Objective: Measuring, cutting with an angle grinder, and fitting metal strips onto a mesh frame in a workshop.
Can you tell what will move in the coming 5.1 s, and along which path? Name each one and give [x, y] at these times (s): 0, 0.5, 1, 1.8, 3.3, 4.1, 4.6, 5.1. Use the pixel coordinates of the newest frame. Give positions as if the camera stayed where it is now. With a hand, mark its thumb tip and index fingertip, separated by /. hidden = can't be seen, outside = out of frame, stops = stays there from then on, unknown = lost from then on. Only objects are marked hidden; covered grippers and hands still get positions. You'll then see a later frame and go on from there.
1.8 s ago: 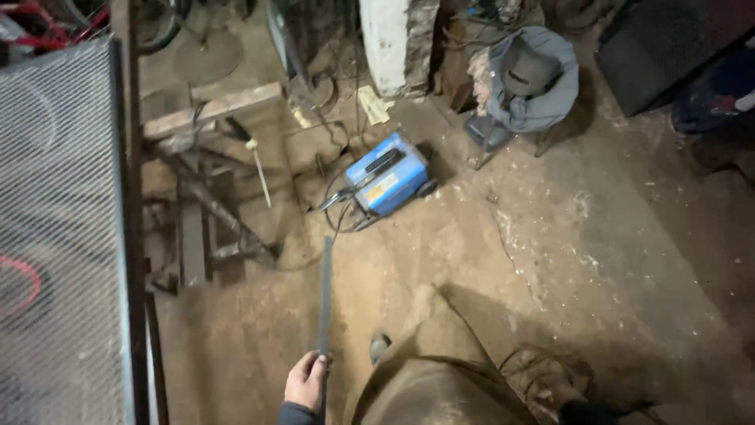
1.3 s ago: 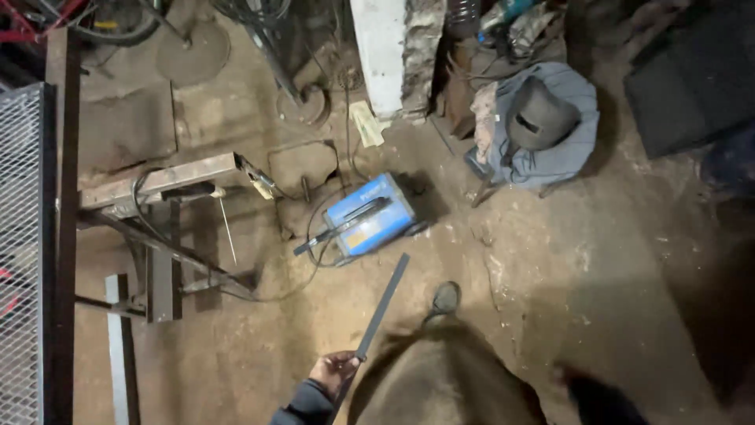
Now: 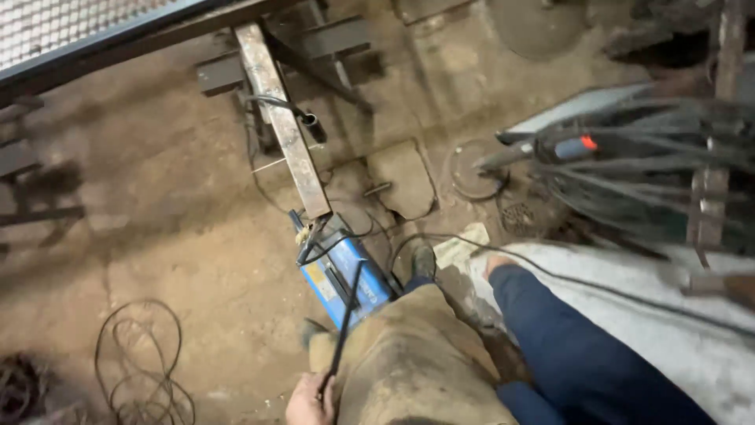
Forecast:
short flat metal strip: [339, 352] [362, 302] [341, 92] outside outside outside outside outside
left hand: [329, 382]/[325, 372] [364, 334]/[360, 325] [341, 131]/[340, 125] outside outside outside stops
right hand: [485, 272]/[492, 270] [460, 180]/[469, 169] [453, 113]/[457, 97] [480, 35]/[492, 26] outside outside outside outside

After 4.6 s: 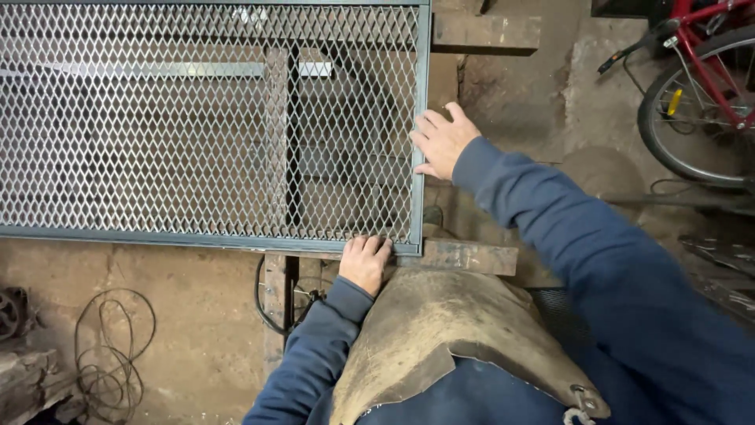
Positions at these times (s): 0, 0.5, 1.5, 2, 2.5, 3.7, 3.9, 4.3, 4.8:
left hand: [383, 256]/[388, 240] [384, 257]/[388, 238] [392, 256]/[393, 238] [403, 254]/[397, 229] [404, 240]/[402, 223] [392, 253]/[396, 238] stops
right hand: [418, 171]/[416, 133] [419, 175]/[417, 129] [418, 175]/[417, 129] [402, 71]/[408, 29] [409, 83]/[414, 39] [415, 136]/[436, 90] stops

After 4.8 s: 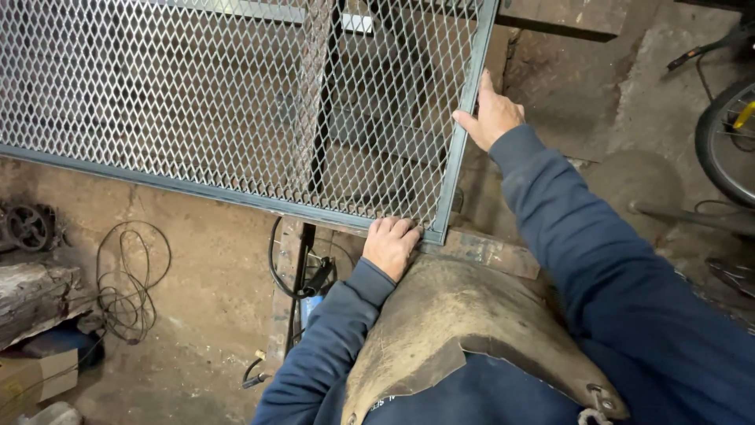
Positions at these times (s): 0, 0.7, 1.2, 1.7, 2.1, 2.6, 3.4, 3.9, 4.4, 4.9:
short flat metal strip: [465, 113] [466, 106] [474, 97] stops
long flat metal strip: [171, 184] [171, 184] [171, 184] [171, 184] [171, 184] [171, 184] [110, 228] [114, 247] [125, 275] [120, 310]
left hand: [412, 244]/[419, 228] [412, 241]/[420, 226] [403, 231]/[395, 205] [365, 227]/[362, 181] [359, 277]/[342, 251] [398, 296]/[381, 279] [321, 250]/[330, 224] [316, 257]/[313, 230] [296, 293]/[302, 269] [187, 379]/[221, 343]
right hand: [459, 116]/[491, 66] [458, 116]/[491, 67] [483, 156]/[493, 88] [390, 259]/[378, 210] [390, 246]/[390, 226] [397, 227]/[403, 217] [391, 252]/[388, 259] [389, 254]/[402, 270] [389, 315]/[422, 337] outside

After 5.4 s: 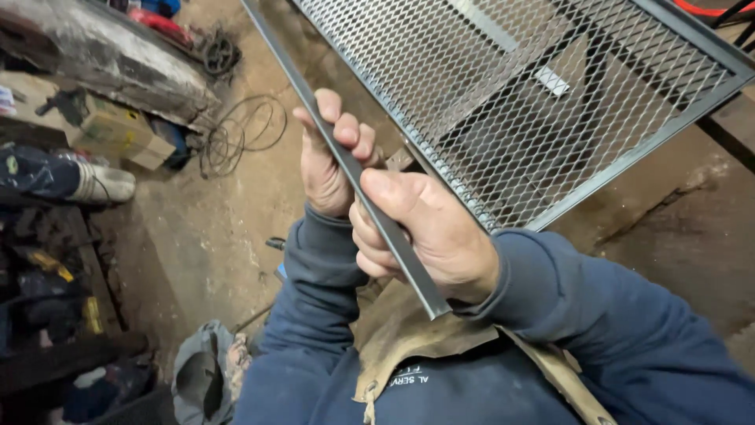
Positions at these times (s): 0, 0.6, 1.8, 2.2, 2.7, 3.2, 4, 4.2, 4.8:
long flat metal strip: [301, 89] [333, 110] [339, 122] [343, 80] [359, 79] [360, 68] [336, 46] [347, 54] [363, 59]
left hand: [293, 117]/[329, 123] [283, 96]/[325, 104] [295, 81]/[337, 94] [348, 108]/[378, 105] [433, 158]/[450, 156] [460, 174]/[440, 174] [434, 162]/[414, 136] [427, 159]/[411, 135] [444, 161]/[438, 142]
right hand: [378, 171]/[397, 231] [370, 156]/[377, 220] [397, 138]/[405, 211] [427, 168]/[445, 218] [480, 213]/[469, 224] [495, 224]/[499, 240] [474, 215]/[486, 227] [486, 204]/[496, 200] [554, 234]/[570, 230]

